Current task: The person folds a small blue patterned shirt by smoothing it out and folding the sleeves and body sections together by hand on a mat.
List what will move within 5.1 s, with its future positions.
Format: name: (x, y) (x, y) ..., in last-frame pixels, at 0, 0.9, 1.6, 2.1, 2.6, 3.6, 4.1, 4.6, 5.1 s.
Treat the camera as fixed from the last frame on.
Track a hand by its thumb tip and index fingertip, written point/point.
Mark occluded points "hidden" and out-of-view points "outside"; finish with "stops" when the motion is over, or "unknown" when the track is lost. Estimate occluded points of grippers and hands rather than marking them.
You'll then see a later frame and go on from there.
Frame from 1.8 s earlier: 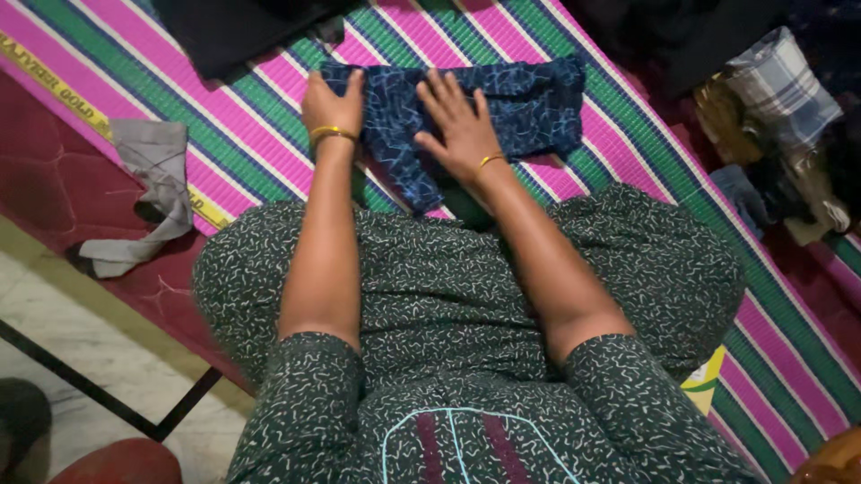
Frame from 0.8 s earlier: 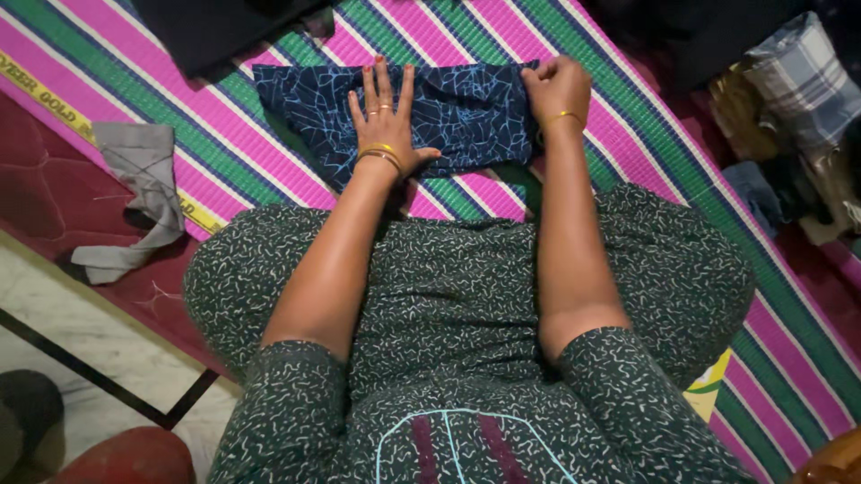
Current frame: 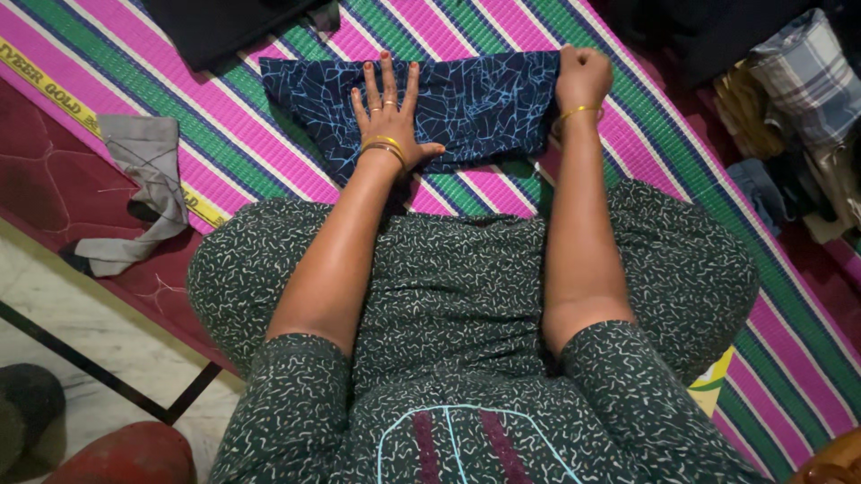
small blue patterned shirt: (420, 113) (411, 112) (399, 98) (396, 97) (400, 100) (400, 97) (391, 90) (397, 80) (389, 76)
left hand: (446, 154)/(411, 58) (438, 112)/(435, 64) (428, 109)/(406, 53) (420, 138)/(399, 56) (403, 145)/(400, 65) (404, 163)/(395, 58) (421, 118)/(408, 56) (439, 124)/(394, 31) (422, 98)/(392, 40)
right hand: (569, 43)/(569, 61) (522, 86)/(542, 32) (510, 116)/(501, 92) (522, 108)/(512, 92) (468, 100)/(458, 99) (490, 101)/(502, 109) (406, 107)/(403, 54) (483, 46)/outside (503, 47)/(514, 4)

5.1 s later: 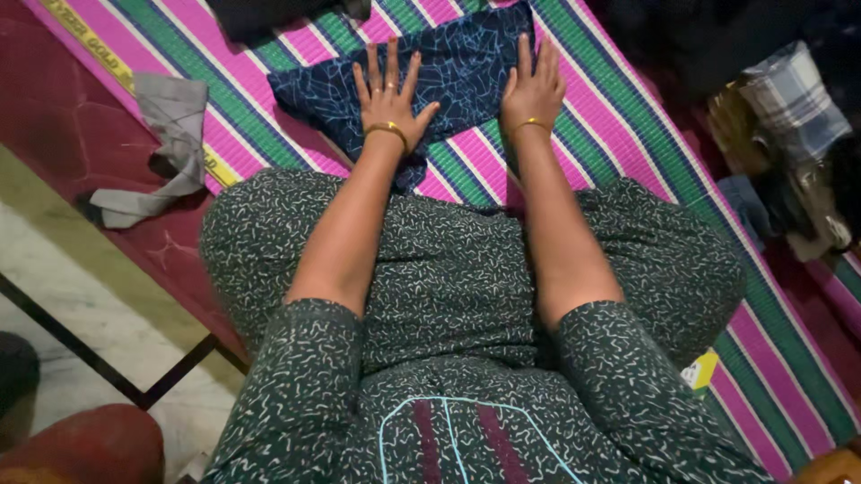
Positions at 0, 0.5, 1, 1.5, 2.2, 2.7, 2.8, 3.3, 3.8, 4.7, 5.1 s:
small blue patterned shirt: (410, 83) (409, 86) (426, 87) (429, 79) (454, 111) (443, 117) (440, 118) (450, 122) (442, 118) (439, 116) (436, 124)
left hand: (438, 105)/(418, 51) (441, 197)/(404, 123) (409, 138)/(403, 127) (362, 122)/(362, 106) (365, 32)/outside (410, 131)/(401, 88) (416, 135)/(415, 90) (417, 137)/(406, 91) (426, 175)/(441, 119) (424, 175)/(424, 118) (432, 158)/(433, 117)
right hand: (513, 68)/(526, 32) (513, 90)/(535, 75) (533, 100)/(561, 80) (531, 94)/(534, 66) (565, 73)/(579, 63) (460, 124)/(473, 89) (421, 144)/(430, 97) (509, 126)/(537, 84) (561, 162)/(575, 162) (589, 123)/(597, 127) (427, 150)/(430, 108)

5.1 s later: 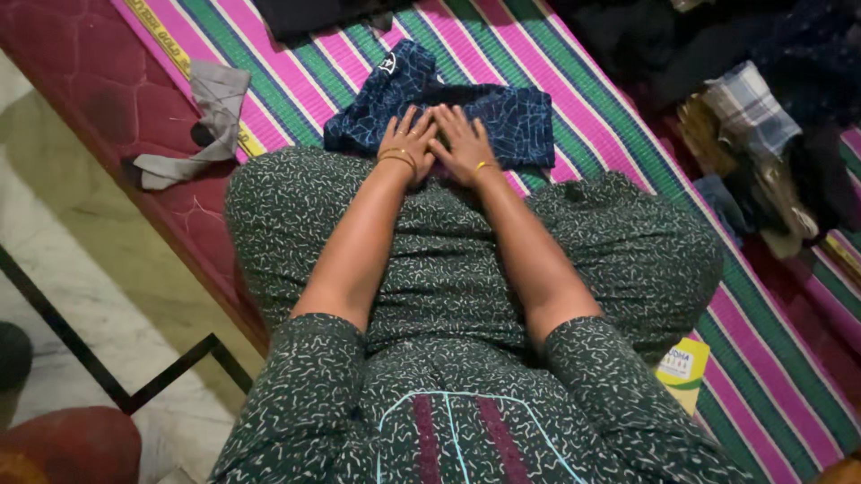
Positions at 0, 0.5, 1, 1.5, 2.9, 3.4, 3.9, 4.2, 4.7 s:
left hand: (435, 152)/(437, 117) (411, 127)/(386, 97) (398, 65)/(374, 43) (404, 66)/(381, 51) (410, 85)/(409, 74) (394, 76)/(429, 38) (390, 60)/(398, 39) (398, 58)/(390, 26) (390, 56)/(399, 48)
right hand: (431, 141)/(436, 106) (479, 112)/(508, 82) (440, 118)/(438, 73) (442, 121)/(429, 84) (433, 94)/(439, 65) (433, 86)/(443, 67) (442, 79)/(444, 70) (437, 79)/(443, 54) (441, 96)/(432, 81)

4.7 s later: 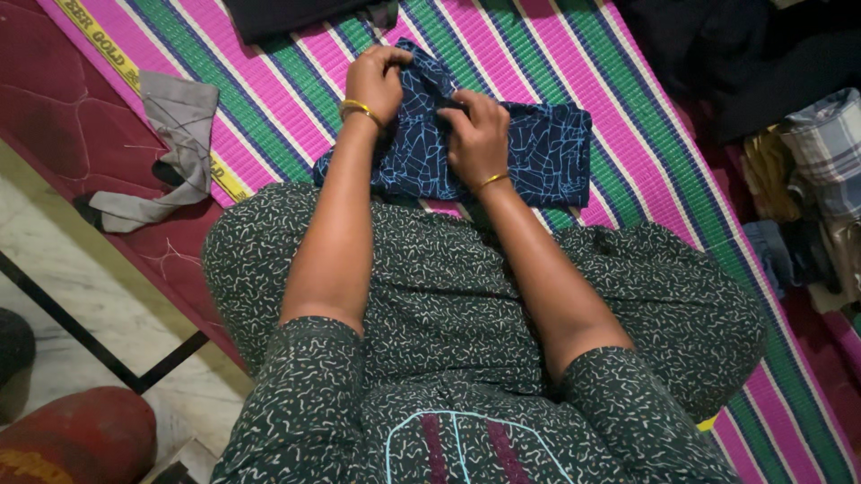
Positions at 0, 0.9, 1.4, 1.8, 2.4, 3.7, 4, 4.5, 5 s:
left hand: (397, 65)/(408, 56) (401, 65)/(393, 52) (483, 120)/(454, 64) (467, 100)/(433, 38) (439, 89)/(410, 29) (440, 181)/(412, 139) (453, 176)/(434, 132) (397, 117)/(396, 114) (396, 112)/(366, 86)
right hand: (455, 127)/(444, 111) (439, 126)/(468, 77) (453, 128)/(472, 74) (474, 119)/(502, 72) (542, 111)/(567, 73) (542, 169)/(576, 139) (496, 164)/(518, 119) (464, 158)/(470, 128) (419, 165)/(426, 118)

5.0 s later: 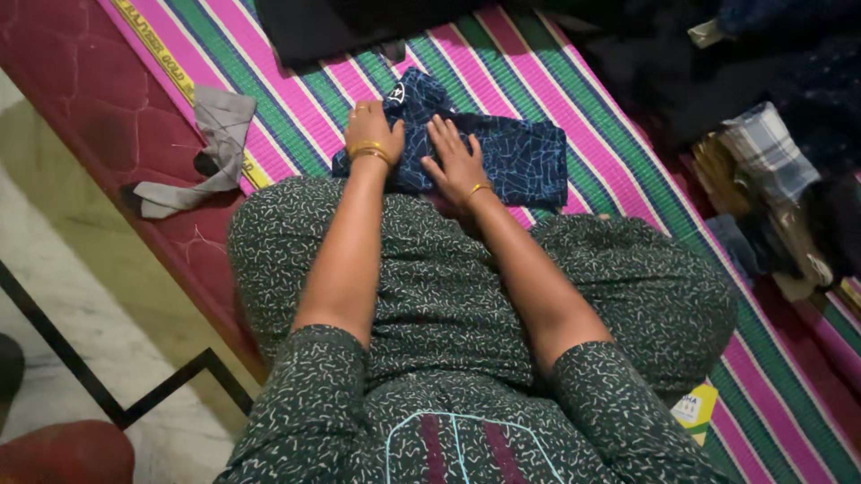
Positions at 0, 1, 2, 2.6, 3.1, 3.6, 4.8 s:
left hand: (401, 123)/(376, 104) (391, 105)/(382, 105) (418, 133)/(432, 98) (436, 177)/(460, 144) (455, 140)/(431, 148) (452, 161)/(441, 113) (448, 168)/(429, 123)
right hand: (423, 162)/(427, 123) (438, 148)/(430, 113) (441, 151)/(443, 138) (484, 102)/(470, 106) (448, 115)/(460, 111) (454, 117)/(464, 113) (442, 149)/(456, 110)

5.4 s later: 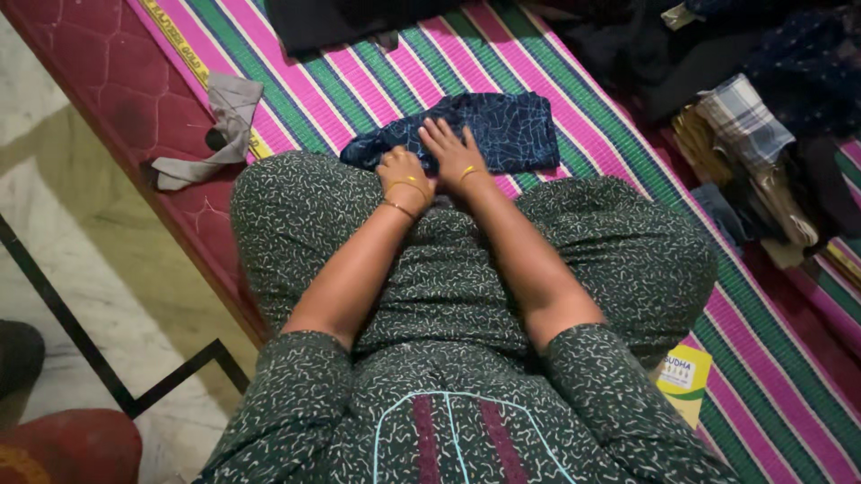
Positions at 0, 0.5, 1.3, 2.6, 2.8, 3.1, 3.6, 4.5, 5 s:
small blue patterned shirt: (460, 136) (459, 141) (480, 134) (475, 135) (472, 130) (472, 127) (466, 124) (453, 124) (453, 128)
left hand: (434, 182)/(401, 157) (404, 132)/(403, 156) (437, 145)/(428, 120) (434, 144)/(414, 120) (446, 162)/(436, 118) (456, 186)/(462, 139) (455, 166)/(459, 123) (438, 144)/(444, 111) (424, 131)/(398, 112)
right hand: (430, 171)/(424, 122) (435, 175)/(416, 131) (422, 178)/(418, 151) (448, 122)/(447, 125) (465, 103)/(440, 120) (460, 120)/(454, 129) (466, 112)/(457, 114) (434, 137)/(438, 122) (430, 131)/(466, 111)

